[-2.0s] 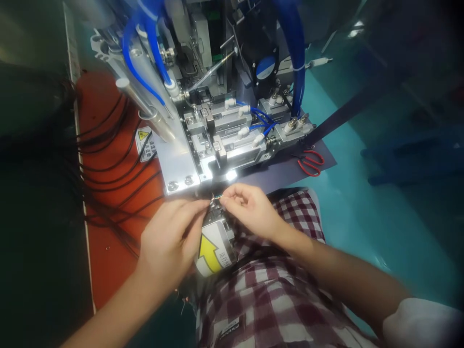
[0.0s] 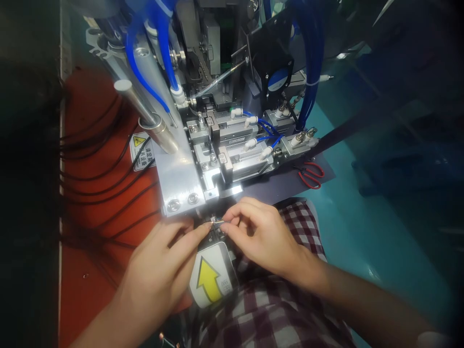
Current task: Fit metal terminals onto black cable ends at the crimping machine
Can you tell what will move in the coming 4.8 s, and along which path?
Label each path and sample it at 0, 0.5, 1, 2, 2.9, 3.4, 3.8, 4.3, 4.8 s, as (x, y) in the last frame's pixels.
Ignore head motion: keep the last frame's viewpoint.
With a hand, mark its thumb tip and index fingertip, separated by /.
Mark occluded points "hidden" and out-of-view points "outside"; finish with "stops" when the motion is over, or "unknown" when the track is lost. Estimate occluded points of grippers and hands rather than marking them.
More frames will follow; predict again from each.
right hand: (224, 224)/(227, 228) (224, 219)/(226, 226) (223, 225)/(228, 229) (221, 218)/(223, 224) (226, 217)/(228, 227) (224, 218)/(225, 226) (217, 219)/(218, 227) (218, 215)/(222, 223) (215, 215)/(220, 221)

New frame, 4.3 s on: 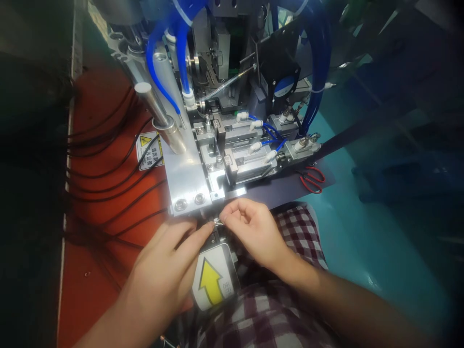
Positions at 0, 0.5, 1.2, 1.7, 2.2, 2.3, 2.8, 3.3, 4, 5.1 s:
left hand: (189, 246)/(210, 227) (189, 250)/(210, 227) (194, 248)/(212, 226) (191, 246)/(212, 224) (200, 245)/(212, 226) (200, 246)/(213, 226) (198, 246)/(213, 225) (198, 246)/(213, 227) (195, 246)/(211, 226) (195, 243)/(210, 228)
right hand: (222, 216)/(225, 224) (218, 216)/(223, 222) (219, 212)/(225, 222) (218, 214)/(223, 223) (228, 225)/(229, 231) (229, 223)/(230, 232) (233, 225)/(233, 227) (229, 231)/(225, 238) (231, 225)/(230, 231) (228, 221)/(227, 226)

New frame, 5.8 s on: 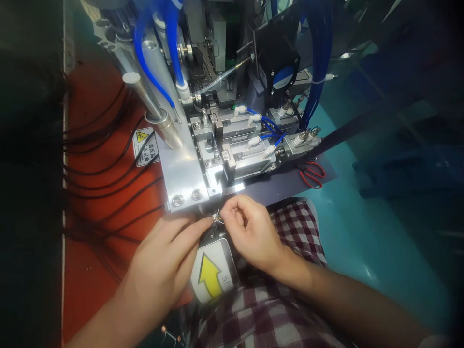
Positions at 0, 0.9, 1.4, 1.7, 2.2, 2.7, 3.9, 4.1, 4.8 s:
left hand: (194, 238)/(208, 224) (184, 251)/(211, 220) (184, 250)/(214, 221) (187, 242)/(210, 220) (195, 240)/(213, 222) stops
right hand: (225, 212)/(226, 221) (225, 212)/(227, 223) (225, 212)/(227, 222) (223, 212)/(226, 220) (228, 220)/(228, 222) (227, 222)/(227, 231) (228, 214)/(229, 224) (229, 213)/(229, 223) (229, 214)/(235, 227)

